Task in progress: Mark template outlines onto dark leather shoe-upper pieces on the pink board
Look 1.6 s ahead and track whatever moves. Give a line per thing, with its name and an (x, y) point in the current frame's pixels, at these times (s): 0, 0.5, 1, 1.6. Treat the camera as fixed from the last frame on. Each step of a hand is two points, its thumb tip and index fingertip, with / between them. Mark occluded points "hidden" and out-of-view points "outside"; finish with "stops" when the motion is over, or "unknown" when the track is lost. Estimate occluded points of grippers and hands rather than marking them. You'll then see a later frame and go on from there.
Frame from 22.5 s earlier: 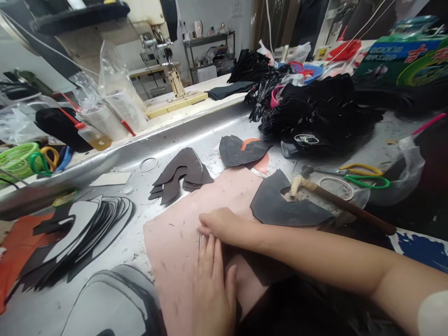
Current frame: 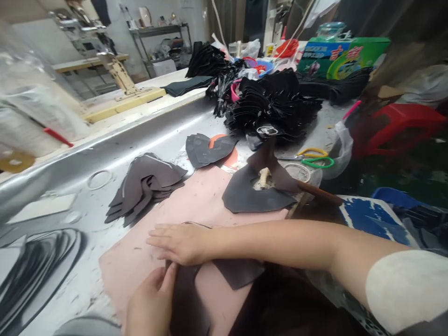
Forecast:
dark leather shoe-upper piece: (199, 257) (193, 287) (197, 277) (210, 254)
right hand: (158, 258)/(149, 237) (159, 283)/(148, 249) (161, 276)/(149, 250) (161, 222)/(146, 210)

